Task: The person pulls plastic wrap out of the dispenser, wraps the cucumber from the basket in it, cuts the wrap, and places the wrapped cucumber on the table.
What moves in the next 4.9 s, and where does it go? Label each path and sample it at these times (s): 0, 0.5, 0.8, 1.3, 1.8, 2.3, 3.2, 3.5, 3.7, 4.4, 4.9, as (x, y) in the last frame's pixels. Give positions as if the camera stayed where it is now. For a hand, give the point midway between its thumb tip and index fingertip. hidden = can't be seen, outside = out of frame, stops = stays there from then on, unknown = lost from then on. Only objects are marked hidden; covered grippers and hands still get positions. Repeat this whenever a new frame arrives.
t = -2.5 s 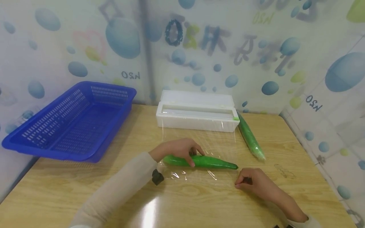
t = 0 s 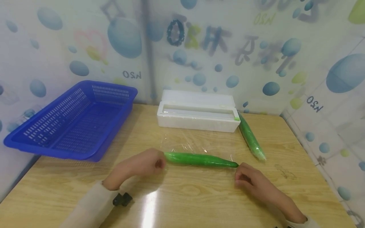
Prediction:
clear plastic wrap sheet: (200, 151) (200, 149) (200, 148) (200, 148) (199, 149) (198, 149) (199, 149) (198, 149) (198, 149) (198, 145) (199, 144)
left hand: (157, 170) (160, 161) (164, 158) (170, 155) (166, 151) (164, 152) (163, 151) (164, 153) (164, 152) (161, 144) (168, 153)
right hand: (233, 182) (234, 170) (234, 168) (231, 167) (230, 164) (230, 166) (231, 164) (229, 163) (228, 162) (227, 159) (226, 157)

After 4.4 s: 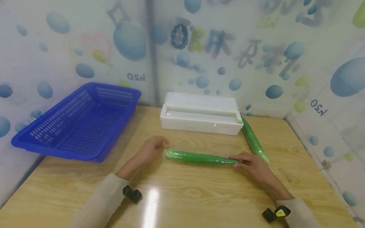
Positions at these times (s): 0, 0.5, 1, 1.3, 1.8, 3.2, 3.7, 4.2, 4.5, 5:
green cucumber: (201, 158) (201, 157) (201, 155) (200, 152) (200, 149) (199, 139) (198, 137) (199, 135) (199, 135) (198, 130)
clear plastic wrap sheet: (201, 147) (201, 146) (201, 144) (200, 142) (200, 140) (200, 134) (199, 133) (199, 132) (199, 131) (199, 128)
left hand: (163, 146) (170, 155) (170, 150) (170, 148) (169, 146) (166, 137) (167, 137) (168, 136) (167, 134) (168, 130)
right hand: (229, 162) (229, 159) (231, 156) (230, 153) (230, 147) (226, 144) (228, 142) (227, 141) (227, 140) (227, 138)

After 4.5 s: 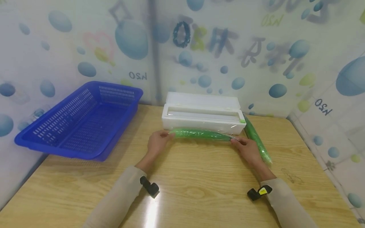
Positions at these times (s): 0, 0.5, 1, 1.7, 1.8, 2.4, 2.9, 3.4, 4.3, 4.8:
green cucumber: (201, 134) (200, 130) (198, 127) (199, 127) (199, 127) (198, 131) stops
left hand: (169, 134) (170, 130) (169, 127) (169, 125) (169, 125) (167, 128) (167, 126) (210, 117) (236, 122) (238, 122)
right hand: (229, 139) (229, 137) (227, 136) (227, 135) (228, 135) (226, 139) (230, 135) (235, 121) stops

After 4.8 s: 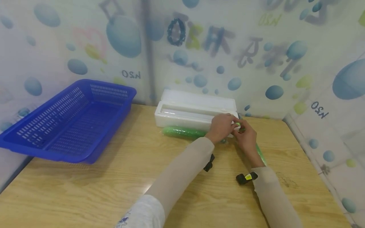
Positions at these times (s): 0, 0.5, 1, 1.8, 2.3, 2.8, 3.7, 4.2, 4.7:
small green slide cutter: (237, 124) (236, 123) (235, 123) (235, 123) (234, 123) (226, 122) (221, 121) (214, 121) (209, 120)
left hand: (234, 123) (231, 124) (231, 124) (229, 124) (228, 124) (221, 122) (216, 122) (210, 121) (204, 120)

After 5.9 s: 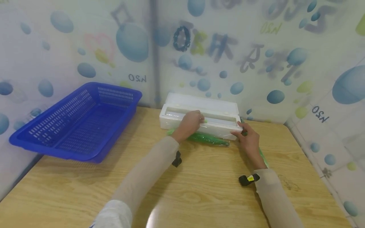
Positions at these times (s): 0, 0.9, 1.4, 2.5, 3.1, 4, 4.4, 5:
small green slide cutter: (205, 121) (190, 118) (185, 118) (178, 117) (170, 115) (164, 114) stops
left hand: (200, 121) (185, 118) (180, 117) (173, 116) (166, 115) (160, 113) (158, 121) (168, 135)

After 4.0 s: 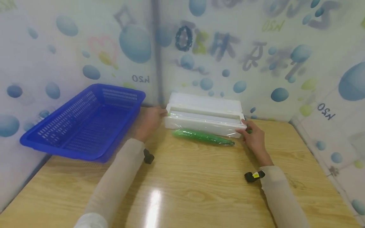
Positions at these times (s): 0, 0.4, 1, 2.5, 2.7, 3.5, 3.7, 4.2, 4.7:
green cucumber: (203, 137) (203, 137) (203, 137) (204, 146) (204, 146) (203, 148) (202, 147) (200, 148) (203, 150)
clear plastic wrap sheet: (204, 132) (204, 132) (203, 132) (204, 141) (205, 143) (204, 145) (203, 145) (201, 146) (203, 149)
left hand: (163, 113) (161, 121) (171, 134) (177, 140) (176, 140) (173, 141) stops
right hand: (236, 125) (237, 125) (238, 124) (242, 124) (240, 128) (224, 154) stops

